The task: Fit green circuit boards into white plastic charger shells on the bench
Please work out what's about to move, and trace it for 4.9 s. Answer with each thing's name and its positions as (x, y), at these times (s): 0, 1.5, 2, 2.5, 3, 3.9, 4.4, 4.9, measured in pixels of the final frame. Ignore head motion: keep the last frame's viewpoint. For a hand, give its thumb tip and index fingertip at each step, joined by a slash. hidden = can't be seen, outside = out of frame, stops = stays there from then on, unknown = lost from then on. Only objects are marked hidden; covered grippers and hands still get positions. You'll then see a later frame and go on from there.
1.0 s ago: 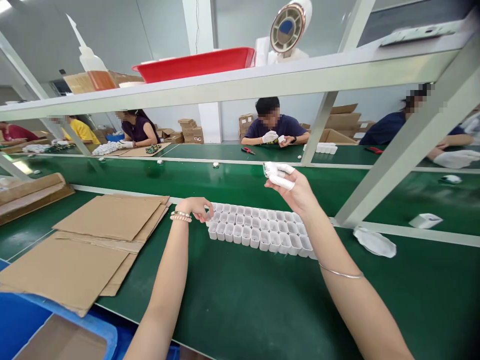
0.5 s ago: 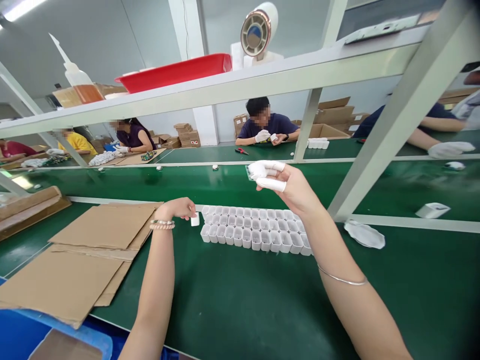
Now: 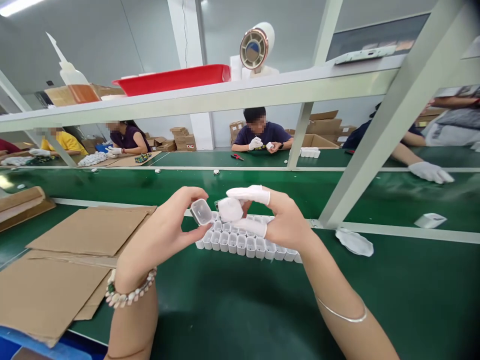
green circuit board with white cap: (229, 210) (221, 216) (221, 219) (238, 194) hidden hidden hidden hidden
white plastic charger shell: (201, 212) (206, 223) (211, 225) (232, 201) (309, 171) (304, 191) (301, 210) (372, 217)
left hand: (210, 223)/(209, 198) (212, 230)/(222, 195) (219, 231)/(223, 196) (238, 227)/(234, 186) (313, 335)/(300, 332) (313, 335)/(298, 332) (313, 335)/(297, 332) (313, 331)/(296, 335)
right hand: (235, 221)/(226, 194) (227, 225)/(224, 204) (234, 229)/(211, 220) (240, 201)/(242, 187) (317, 165)/(314, 168) (310, 194)/(308, 189) (306, 212)/(304, 201) (406, 200)/(400, 181)

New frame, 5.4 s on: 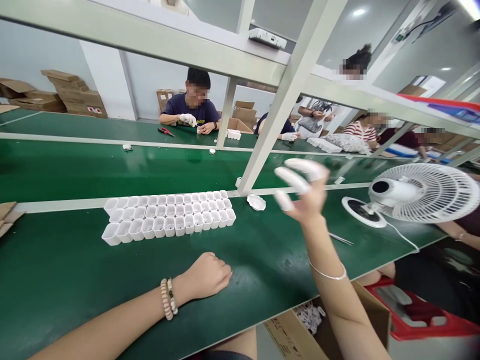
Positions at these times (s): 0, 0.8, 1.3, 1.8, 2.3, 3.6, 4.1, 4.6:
right hand: (269, 191)/(269, 176) (256, 215)/(260, 211) (257, 214)/(258, 206) (259, 214)/(263, 211) (260, 214)/(261, 209) (261, 211)/(263, 209) (258, 212)/(262, 211) (256, 213)/(260, 209)

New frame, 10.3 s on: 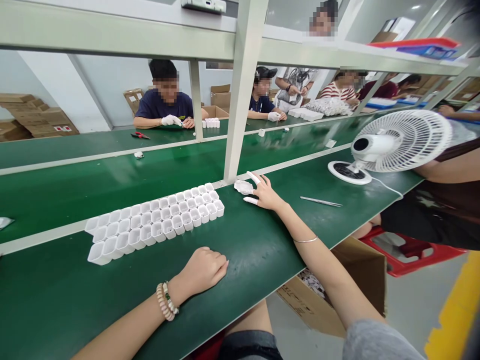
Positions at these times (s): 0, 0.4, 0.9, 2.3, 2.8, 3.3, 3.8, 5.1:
green circuit board with white cap: (4, 222) (4, 222) (4, 222) (4, 222) (4, 222) (4, 222) (4, 222) (80, 210)
white plastic charger shell: (91, 225) (91, 225) (91, 225) (91, 225) (91, 225) (91, 225) (91, 225) (80, 238)
left hand: (227, 261)/(216, 273) (227, 261)/(216, 273) (227, 261)/(217, 273) (228, 261)/(216, 273) (227, 261)/(216, 272) (227, 261)/(216, 273) (184, 257)/(170, 273) (88, 242)/(66, 227)
right hand: (245, 199)/(246, 195) (246, 198)/(248, 193) (245, 198)/(249, 195) (244, 198)/(248, 193) (244, 199)/(248, 195) (244, 199)/(247, 195) (247, 198)/(246, 193) (141, 195)/(143, 187)

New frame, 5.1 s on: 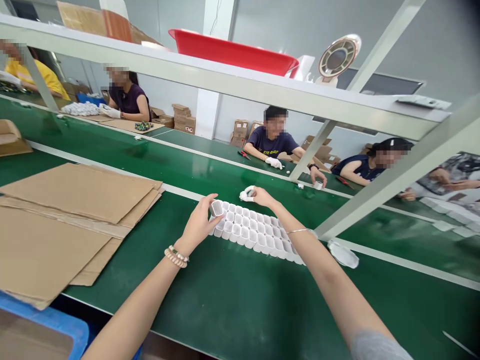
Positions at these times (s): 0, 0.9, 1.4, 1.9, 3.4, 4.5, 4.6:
green circuit board with white cap: (246, 195) (278, 222) (275, 221) (271, 220) (259, 220) hidden hidden
white plastic charger shell: (217, 208) (234, 227) (234, 229) (233, 230) (231, 226) (261, 190) (266, 196)
left hand: (221, 214)/(218, 197) (238, 236)/(241, 219) (238, 236)/(241, 220) (241, 238)/(239, 220) (234, 231)/(233, 218) (231, 226)/(226, 211) (232, 227)/(227, 212)
right hand: (243, 199)/(246, 194) (255, 237)/(256, 218) (254, 236)/(254, 220) (254, 236)/(250, 224) (237, 252)/(233, 228) (261, 197)/(262, 194) (267, 200)/(267, 196)

